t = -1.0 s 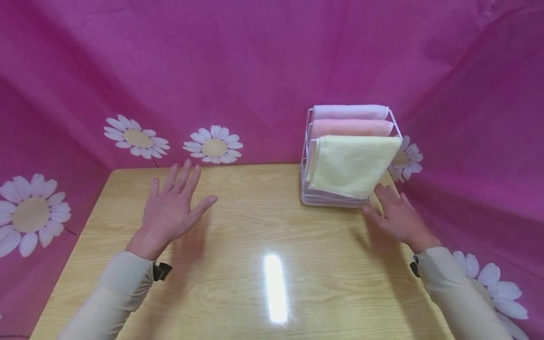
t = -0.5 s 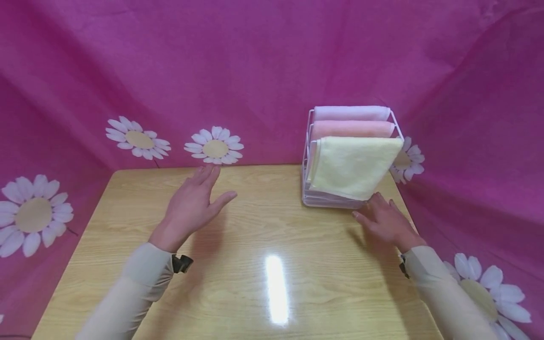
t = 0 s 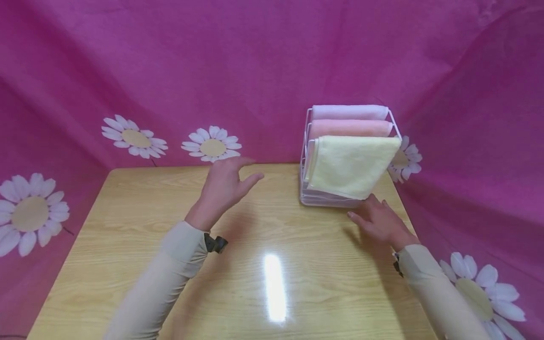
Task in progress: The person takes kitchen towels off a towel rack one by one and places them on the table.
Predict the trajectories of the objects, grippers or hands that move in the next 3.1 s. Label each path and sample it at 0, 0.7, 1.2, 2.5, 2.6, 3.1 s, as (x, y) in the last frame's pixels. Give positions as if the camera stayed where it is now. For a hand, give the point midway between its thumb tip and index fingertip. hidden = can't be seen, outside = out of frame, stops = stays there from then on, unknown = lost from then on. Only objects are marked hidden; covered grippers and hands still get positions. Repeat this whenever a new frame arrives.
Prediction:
pale yellow towel: (350, 165) (350, 165) (350, 165) (354, 162) (354, 161) (357, 151)
left hand: (263, 169) (314, 145) (339, 138) (361, 139) (362, 137) (364, 124)

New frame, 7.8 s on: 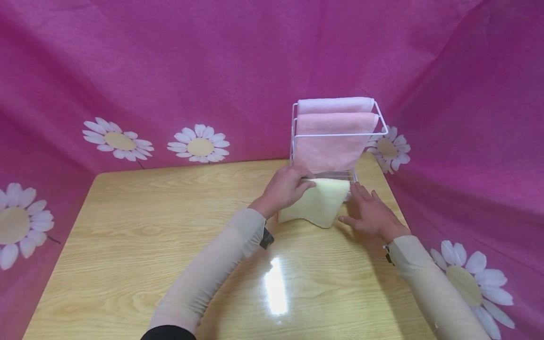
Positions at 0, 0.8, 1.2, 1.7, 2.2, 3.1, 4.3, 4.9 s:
pale yellow towel: (318, 201) (320, 210) (323, 225) (315, 233) (311, 244) (310, 248) stops
left hand: (317, 182) (316, 197) (317, 216) (316, 244) (311, 270) (316, 267) (348, 142) (344, 121)

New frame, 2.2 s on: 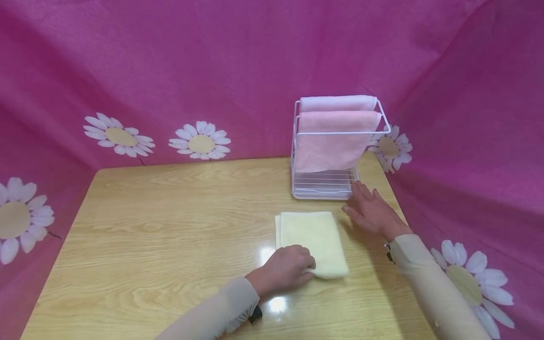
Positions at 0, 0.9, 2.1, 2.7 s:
left hand: (312, 268) (316, 266) (351, 141) (346, 120)

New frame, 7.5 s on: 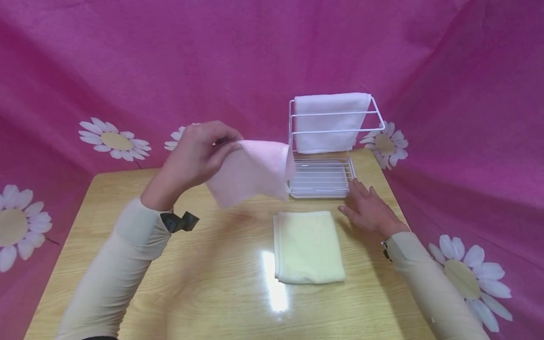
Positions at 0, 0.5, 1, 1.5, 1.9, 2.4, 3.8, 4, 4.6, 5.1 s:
pink towel: (252, 171) (242, 189) (238, 195) (234, 202) (236, 207) (240, 219) (231, 243) (231, 243) (239, 246) (239, 246)
left hand: (244, 146) (235, 168) (234, 177) (236, 185) (238, 191) (239, 211) (243, 267) (243, 267) (247, 266) (257, 238)

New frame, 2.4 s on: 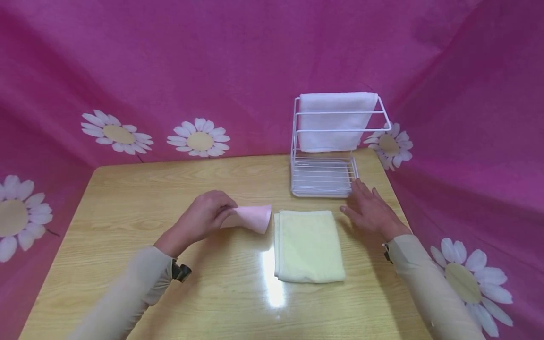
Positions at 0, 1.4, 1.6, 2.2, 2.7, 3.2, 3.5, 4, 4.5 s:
pink towel: (245, 218) (234, 242) (234, 242) (242, 245) stops
left hand: (241, 209) (244, 265) (244, 265) (247, 264) (259, 236) (282, 207) (293, 189) (310, 164) (321, 135)

